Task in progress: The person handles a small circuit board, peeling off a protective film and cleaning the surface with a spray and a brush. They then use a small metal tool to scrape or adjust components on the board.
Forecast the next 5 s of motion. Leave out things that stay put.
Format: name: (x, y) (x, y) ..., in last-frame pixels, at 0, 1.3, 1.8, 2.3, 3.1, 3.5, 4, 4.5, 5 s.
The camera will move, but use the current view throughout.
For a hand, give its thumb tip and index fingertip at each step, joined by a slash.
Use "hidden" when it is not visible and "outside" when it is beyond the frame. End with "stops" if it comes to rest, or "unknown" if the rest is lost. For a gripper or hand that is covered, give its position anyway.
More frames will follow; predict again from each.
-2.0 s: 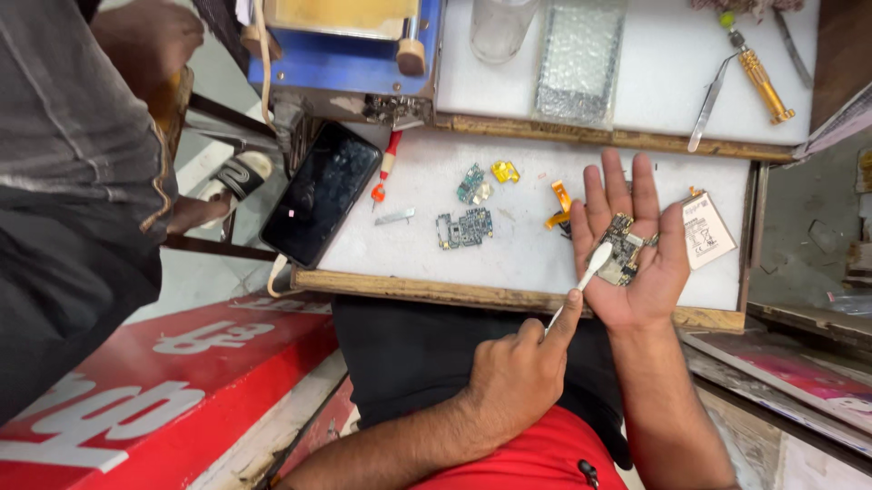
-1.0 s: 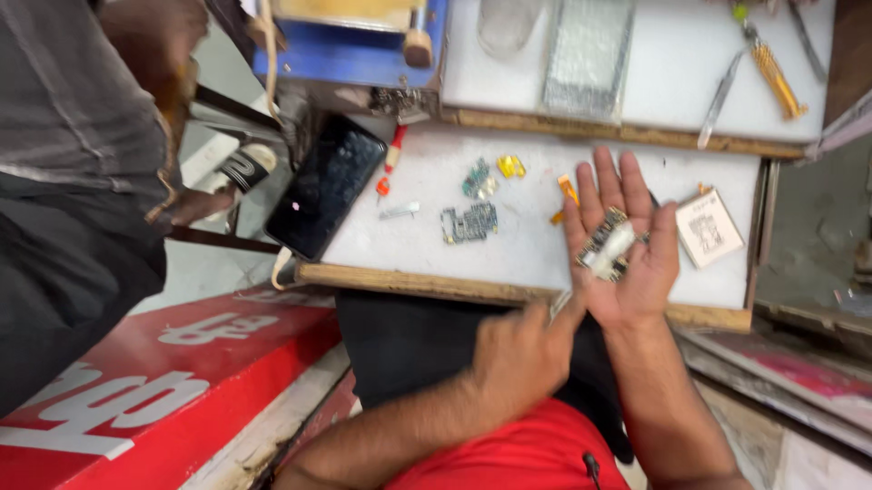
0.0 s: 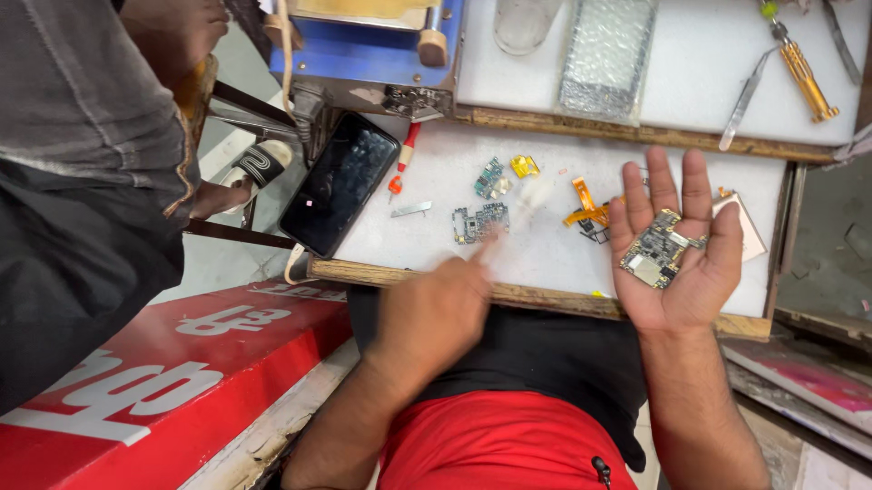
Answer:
small black circuit board with metal shield: (659, 249) (579, 295) (565, 301) (566, 306) (563, 309) (565, 309) (568, 304) (565, 301) (557, 288)
white toothbrush: (501, 231) (453, 201) (453, 201) (453, 201) (453, 201) (453, 201) (453, 201) (410, 185) (421, 182)
left hand: (489, 278)/(493, 244) (536, 311)/(542, 284) (535, 321)/(532, 290) (540, 328)/(535, 293) (537, 330)/(532, 297) (537, 329)/(532, 297) (509, 287)/(496, 248) (385, 225)/(376, 198) (541, 327)/(539, 251)
right hand: (731, 204)/(684, 163) (613, 309)/(595, 263) (599, 316)/(583, 274) (599, 322)/(584, 281) (591, 325)/(579, 292) (591, 325)/(580, 294) (589, 311)/(580, 274) (587, 306)/(578, 270) (584, 302)/(571, 252)

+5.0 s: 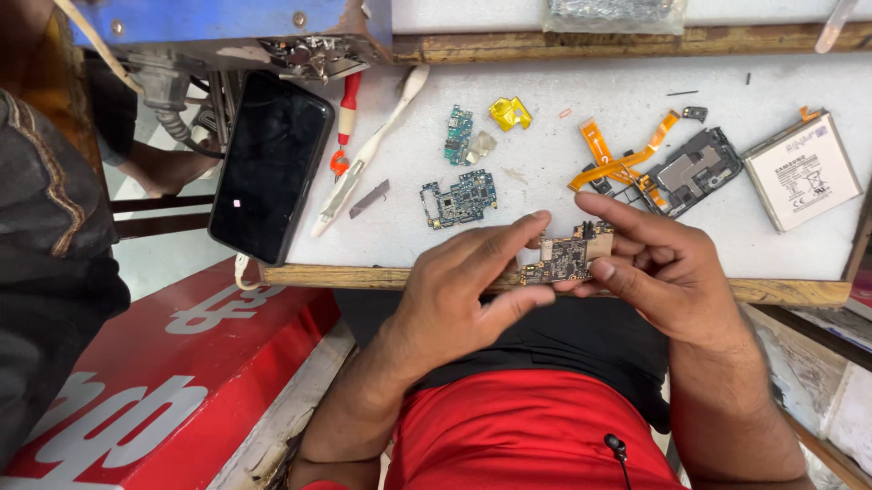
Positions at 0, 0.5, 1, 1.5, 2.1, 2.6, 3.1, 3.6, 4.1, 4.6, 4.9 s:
small black circuit board with metal shield: (567, 255) (558, 262) (552, 271) (563, 271) (564, 257) (562, 246) (560, 255) (611, 249) (629, 258) (620, 267) (625, 245)
thin flat metal blade: (369, 199) (369, 199) (369, 199) (369, 199) (369, 199) (369, 199) (369, 199) (369, 199) (369, 199) (387, 196) (420, 269)
left hand: (549, 309)/(540, 219) (548, 306)/(528, 224) (546, 314)/(533, 238) (546, 307)/(558, 264) (547, 293)/(537, 211) (540, 277)/(540, 211) (535, 258)/(538, 245) (578, 290)/(570, 224) (392, 200)/(373, 177) (390, 197)/(378, 184) (444, 233)/(442, 228)
right hand: (602, 264)/(585, 199) (601, 278)/(571, 209) (591, 284)/(563, 214) (591, 275)/(569, 232) (607, 278)/(587, 208) (599, 263)/(582, 202) (593, 267)/(579, 246) (580, 255)/(590, 208) (595, 267)/(625, 249) (587, 269)/(611, 262) (631, 227)/(636, 187)

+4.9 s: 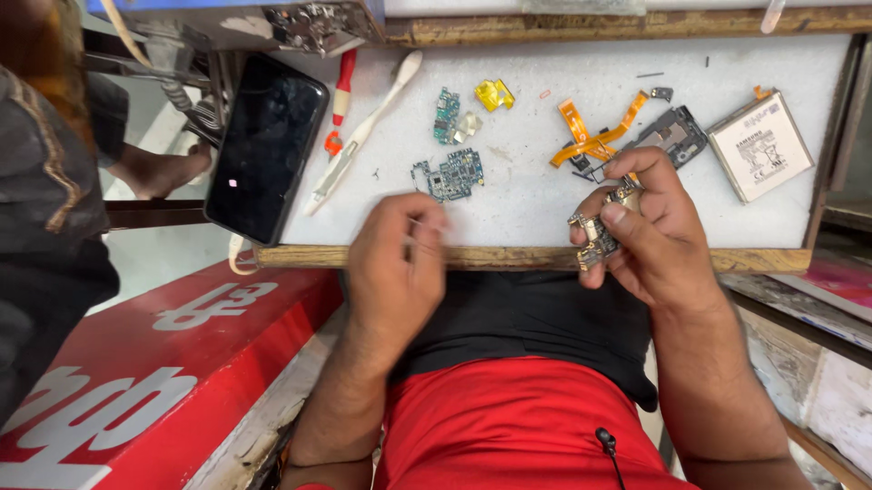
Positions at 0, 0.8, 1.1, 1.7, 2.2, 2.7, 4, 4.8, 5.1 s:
small black circuit board with metal shield: (604, 226) (582, 239) (587, 240) (592, 232) (594, 232) (579, 239) (585, 218) (597, 221) (595, 221)
thin flat metal blade: (411, 238) (486, 235) (517, 234) (545, 236) (535, 238) (538, 238) (544, 235) (557, 241) (553, 244)
left hand: (433, 215)/(432, 209) (529, 242)/(529, 232) (534, 245)/(539, 233) (540, 236)/(546, 220) (546, 238)/(544, 227) (525, 243)/(525, 229) (535, 242)/(538, 225) (548, 244)/(557, 234) (548, 243)/(552, 242)
right hand: (609, 208)/(612, 171) (568, 239)/(594, 215) (565, 243)/(588, 230) (567, 241)/(573, 217) (573, 239)/(577, 221) (563, 249)/(576, 235) (571, 239)/(575, 191) (580, 239)/(588, 203) (581, 240)/(589, 204)

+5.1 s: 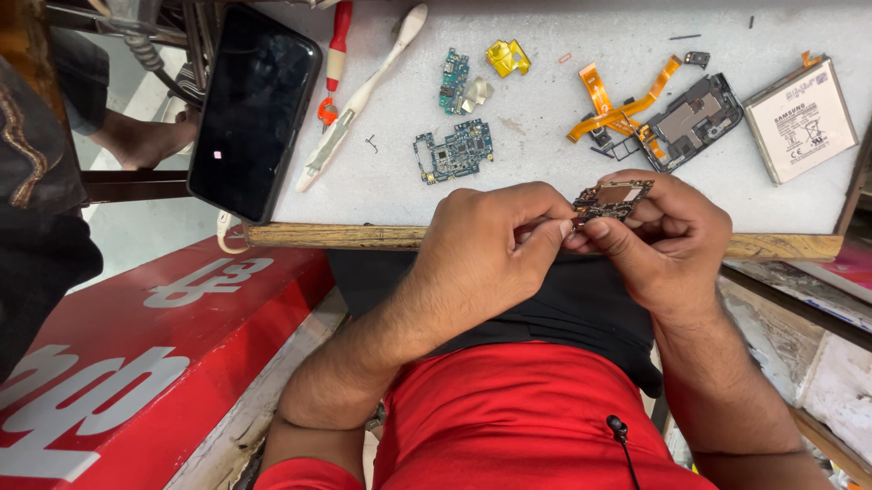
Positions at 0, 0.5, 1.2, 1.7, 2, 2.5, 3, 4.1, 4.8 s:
small black circuit board with metal shield: (610, 200) (615, 188) (611, 179) (573, 195) (570, 200) (567, 206) (596, 206) (540, 179) (543, 183)
thin flat metal blade: (568, 226) (527, 206) (353, 142) (353, 142) (353, 142) (353, 142) (353, 142) (353, 142) (366, 139)
left hand: (561, 224)/(565, 223) (515, 207)/(521, 196) (582, 235)/(575, 173) (526, 198)/(547, 212) (526, 203)/(548, 198) (523, 210)/(546, 194) (527, 220)/(558, 193) (466, 192)/(469, 163) (371, 153)/(353, 130)
right hand: (594, 221)/(604, 182) (608, 206)/(616, 175) (632, 195)/(637, 122) (613, 211)/(589, 223) (612, 214)/(585, 228) (624, 215)/(576, 223) (631, 207)/(596, 168) (596, 195)/(597, 168) (562, 213)/(577, 176)

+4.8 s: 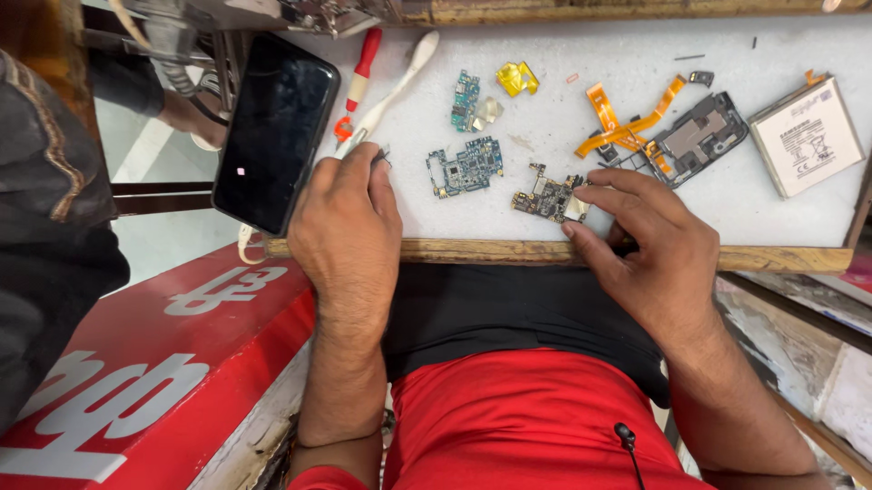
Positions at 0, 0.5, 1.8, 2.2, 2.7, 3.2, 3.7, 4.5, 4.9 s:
thin flat metal blade: (380, 155) (459, 190) (514, 204) hidden hidden hidden hidden (538, 196) hidden
left hand: (385, 167)/(368, 146) (441, 204)/(440, 178) (500, 226)/(504, 200) (489, 217)/(491, 201) (510, 223)/(510, 203) (509, 223)/(515, 204) (509, 224)/(500, 218) (521, 211)/(524, 185) (518, 213)/(527, 184)
right hand: (571, 226)/(585, 190) (573, 236)/(591, 189) (586, 293)/(570, 289) (575, 238)/(582, 205) (576, 236)/(572, 209) (574, 236)/(551, 214) (565, 234)/(586, 195) (552, 249)/(562, 194) (552, 252)/(563, 199)

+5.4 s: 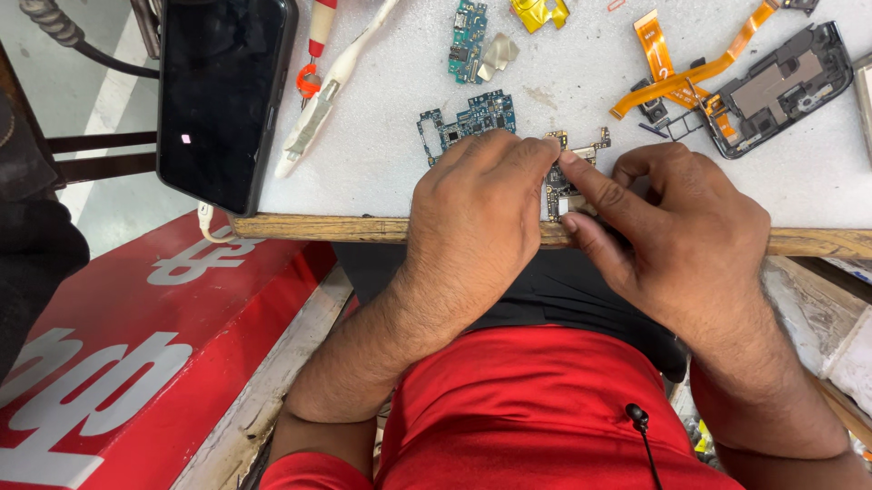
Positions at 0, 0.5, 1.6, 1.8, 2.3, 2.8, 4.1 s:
thin flat metal blade: hidden hidden (552, 158) (544, 186) (594, 211) (486, 156) (358, 104)
left hand: (534, 176)/(548, 144) (537, 184)/(551, 142) (533, 169)/(544, 142) (543, 199)/(558, 163) (582, 231)/(599, 189) (483, 172)/(488, 140) (478, 152)/(489, 112)
right hand: (572, 219)/(570, 159) (570, 218)/(578, 148) (585, 204)/(600, 145) (608, 197)/(613, 159) (618, 220)/(610, 196) (652, 169)/(656, 160) (557, 223)/(599, 156)

